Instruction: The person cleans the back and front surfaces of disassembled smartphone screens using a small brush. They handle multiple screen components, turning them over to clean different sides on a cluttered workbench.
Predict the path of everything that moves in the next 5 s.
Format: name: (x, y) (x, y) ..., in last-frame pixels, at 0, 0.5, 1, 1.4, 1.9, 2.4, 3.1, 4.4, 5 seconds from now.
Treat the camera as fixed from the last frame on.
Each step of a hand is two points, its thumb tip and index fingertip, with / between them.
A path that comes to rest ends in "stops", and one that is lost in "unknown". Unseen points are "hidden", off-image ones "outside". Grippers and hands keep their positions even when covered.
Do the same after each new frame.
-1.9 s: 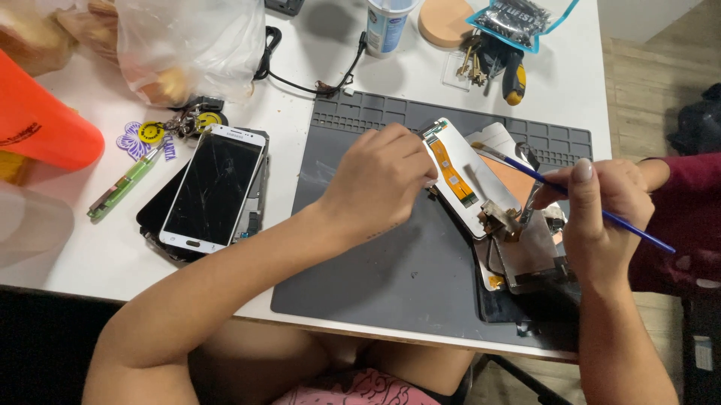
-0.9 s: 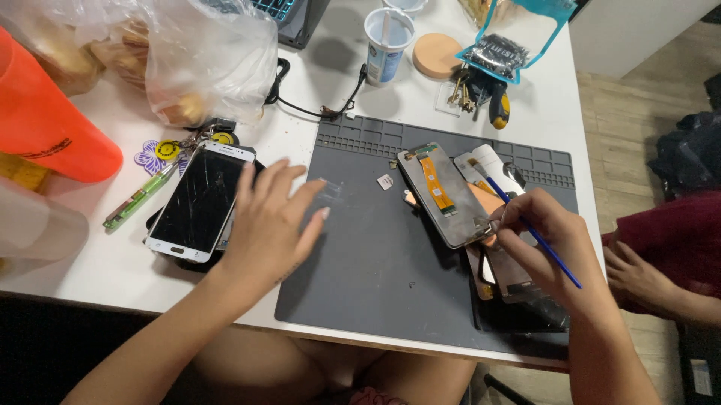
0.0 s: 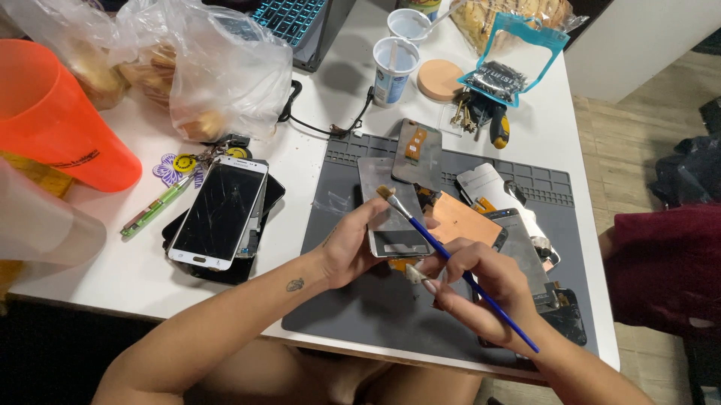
small blue-handled brush: (457, 268) (449, 273) (491, 223) (496, 207) (509, 197) (481, 254) (460, 260) (486, 236) (472, 254)
dark glossy phone screen with bottom flex cable: (391, 210) (378, 210) (377, 231) (416, 242) (416, 226) (398, 201) (390, 204) (377, 213) (382, 213)
left hand: (392, 199)/(430, 213) (382, 193)/(416, 216) (402, 254)/(403, 254) (424, 279)/(426, 269) (392, 219)/(428, 247) (371, 192)/(416, 211) (362, 191)/(404, 228) (352, 195)/(389, 245) (358, 202)/(395, 234)
right hand: (439, 289)/(451, 285) (428, 297)/(441, 291) (464, 244)/(477, 234) (469, 218)/(492, 208) (487, 200)/(506, 195) (477, 260)/(488, 253) (457, 254)/(468, 264) (478, 237)/(472, 231) (468, 256)/(458, 249)

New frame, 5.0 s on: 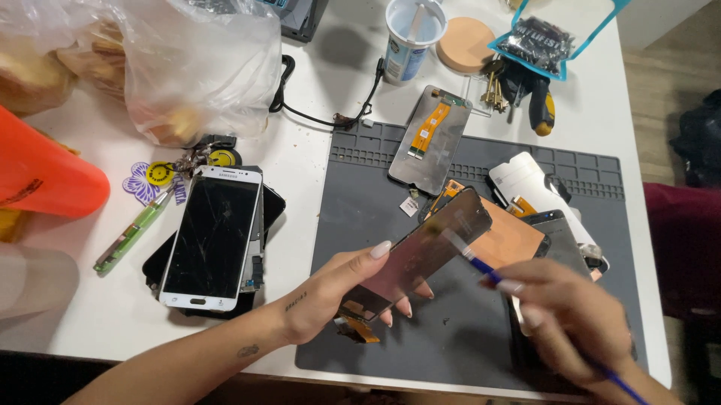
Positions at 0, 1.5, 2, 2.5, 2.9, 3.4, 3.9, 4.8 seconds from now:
small blue-handled brush: (534, 311) (532, 319) (576, 310) (605, 295) (536, 337) (529, 335) (543, 314) (493, 341)
dark glossy phone screen with bottom flex cable: (415, 255) (405, 245) (406, 239) (409, 242) (412, 249) (411, 253) (415, 261) (418, 254)
left hand: (384, 247)/(429, 275) (363, 232)/(420, 277) (361, 228)/(423, 266) (361, 236)/(423, 271) (368, 240)/(423, 275) (374, 245)/(423, 277) (383, 254)/(430, 279) (381, 243)/(430, 280)
right hand: (530, 315)/(513, 299) (573, 333)/(539, 323) (597, 305)/(556, 306) (665, 316)/(599, 295) (563, 332)/(526, 320) (550, 330)/(521, 320) (567, 308)/(549, 304) (493, 343)/(479, 332)

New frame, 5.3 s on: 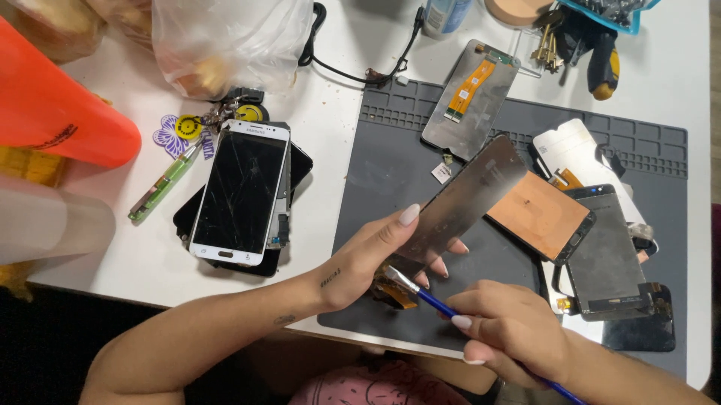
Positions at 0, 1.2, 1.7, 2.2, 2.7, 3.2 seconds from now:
small blue-handled brush: (479, 332) (519, 327) (522, 337) (509, 340) (515, 335) (521, 332)
dark glossy phone screen with bottom flex cable: (456, 210) (437, 194) (436, 191) (448, 198) (458, 210) (458, 215)
left hand: (414, 210)/(461, 228) (391, 189)/(455, 229) (386, 189)/(452, 222) (398, 197)/(460, 242) (413, 208)/(465, 255) (416, 210)/(468, 259)
right hand: (474, 352)/(457, 327) (521, 335)/(515, 337) (526, 331)/(517, 338) (513, 338)/(503, 337) (508, 347)/(495, 340) (508, 339)/(493, 328)

